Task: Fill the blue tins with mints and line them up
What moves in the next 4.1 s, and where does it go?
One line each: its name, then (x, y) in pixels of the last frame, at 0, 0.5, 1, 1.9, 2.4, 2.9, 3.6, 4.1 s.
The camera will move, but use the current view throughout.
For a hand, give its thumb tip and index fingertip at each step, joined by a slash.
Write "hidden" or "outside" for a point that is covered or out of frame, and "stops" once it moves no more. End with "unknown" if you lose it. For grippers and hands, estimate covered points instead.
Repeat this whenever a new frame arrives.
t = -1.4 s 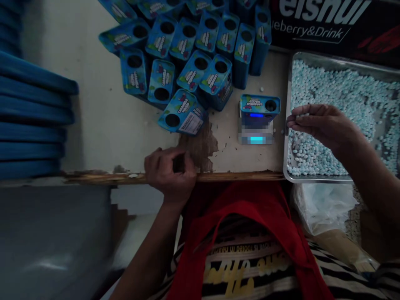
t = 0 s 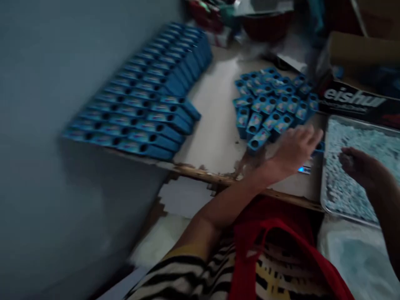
blue mint tin: (235, 92) (180, 49) (185, 105) (188, 103) stops
blue mint tin: (258, 141) (258, 141) (258, 141) (279, 148) (289, 148) (294, 148) stops
left hand: (303, 149)/(297, 155) (176, 63)/(174, 48) (193, 116)/(193, 101) (283, 164)/(283, 145) (291, 159)/(286, 140) (278, 150)/(273, 140) (291, 144)/(292, 141) (296, 142)/(295, 140)
right hand: (339, 150)/(342, 149) (335, 157)/(338, 161) (303, 138)/(304, 143) (305, 156)/(289, 155) (353, 157)/(351, 162) (311, 124)/(303, 126) (370, 163)/(370, 161) (340, 194)/(338, 182)

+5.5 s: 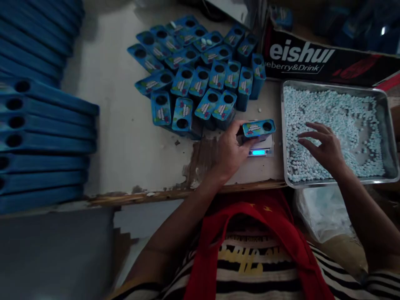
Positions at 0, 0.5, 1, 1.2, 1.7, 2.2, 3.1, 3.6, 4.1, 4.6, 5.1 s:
blue mint tin: (258, 129) (296, 121) (303, 130) (309, 134) (313, 136) (264, 126) (261, 128) (261, 128) (262, 128) (284, 135) (279, 135)
handful of pale blue mints: hidden hidden (317, 140) (345, 133) (353, 125) (331, 146) hidden hidden hidden hidden hidden
left hand: (257, 138)/(251, 122) (288, 127)/(292, 114) (299, 139)/(297, 122) (300, 142)/(306, 125) (306, 144)/(311, 129) (267, 136)/(257, 120) (235, 145)/(232, 132) (249, 145)/(236, 121) (262, 134)/(260, 122) (277, 133)/(288, 128) (272, 132)/(280, 129)
right hand: (298, 137)/(300, 136) (303, 137)/(299, 132) (311, 129)/(311, 136) (361, 110)/(343, 118) (375, 103)/(347, 106) (330, 135)/(331, 135) (310, 129)/(312, 128) (293, 115)/(292, 122) (327, 115)/(311, 124) (304, 125)/(298, 131) (297, 127)/(300, 133)

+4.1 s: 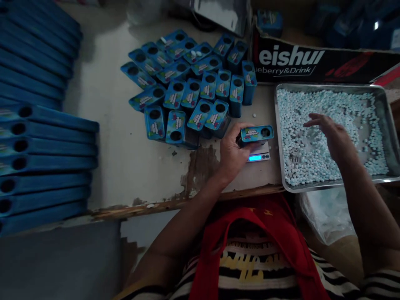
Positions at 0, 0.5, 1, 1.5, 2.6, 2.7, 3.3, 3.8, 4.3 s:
blue mint tin: (257, 134) (279, 140) (273, 141) (265, 140) (253, 138) (253, 138) (253, 138) (253, 136) (263, 137)
left hand: (257, 140)/(254, 128) (272, 138)/(283, 133) (266, 138)/(275, 134) (263, 143)/(261, 132) (232, 132)/(228, 126) (234, 130)/(231, 124) (250, 129)/(244, 129) (248, 132)/(249, 130) (265, 132)/(265, 133)
right hand: (321, 117)/(307, 126) (300, 128)/(293, 135) (292, 131)/(295, 137) (283, 139)/(282, 136) (279, 130)/(283, 129) (277, 131)/(282, 129) (268, 135)/(276, 133) (265, 135)/(273, 135) (270, 108)/(277, 113)

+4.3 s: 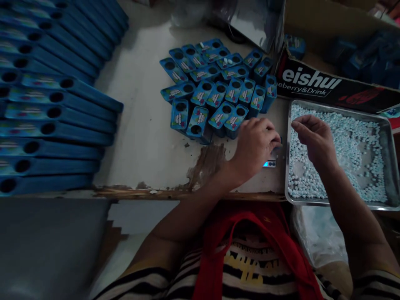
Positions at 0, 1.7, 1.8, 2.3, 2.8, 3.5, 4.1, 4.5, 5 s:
blue mint tin: (275, 146) (90, 89) (91, 89) (99, 86) stops
blue mint tin: (258, 100) (258, 100) (258, 100) (258, 100) (264, 143) (309, 152) (284, 142) (262, 143) (263, 141)
handful of pale blue mints: hidden hidden hidden hidden (319, 153) (348, 148) hidden hidden hidden
left hand: (276, 141)/(276, 142) (113, 79)/(101, 84) unknown
right hand: (286, 122)/(291, 127) (317, 148)/(323, 153) (315, 153)/(320, 151) (294, 164)/(295, 157) (326, 140)/(323, 146) (381, 120)/(352, 138) (345, 145)/(348, 149) (316, 144)/(316, 145) (301, 129)/(303, 128)

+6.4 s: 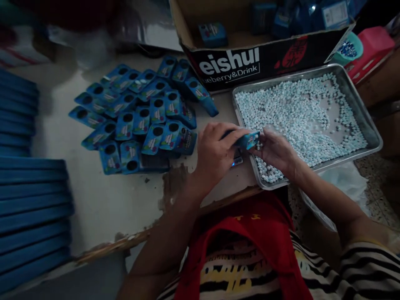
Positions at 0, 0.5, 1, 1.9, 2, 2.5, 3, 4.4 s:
blue mint tin: (249, 140) (213, 147) (208, 149) (209, 148) (215, 148) (239, 146) (233, 146) (211, 146)
left hand: (237, 139)/(248, 131) (219, 155)/(202, 140) (172, 167)/(148, 153) (213, 156)/(196, 139) (219, 153)/(210, 139) (225, 147)/(238, 138) (219, 150)/(232, 138) unknown
right hand: (258, 124)/(259, 133) (248, 137)/(247, 135) unknown

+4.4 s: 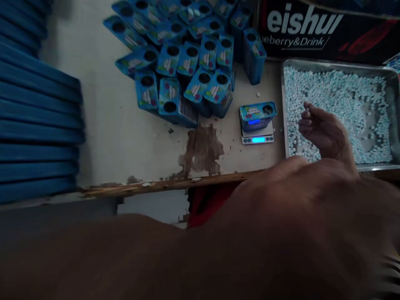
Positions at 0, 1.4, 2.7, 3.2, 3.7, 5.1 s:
blue mint tin: (219, 90) hidden (257, 114) (255, 114) (255, 114) (313, 118)
right hand: (303, 104)/(306, 105) (307, 124)/(305, 118) (265, 122)/(264, 119) (306, 149)/(316, 125) unknown

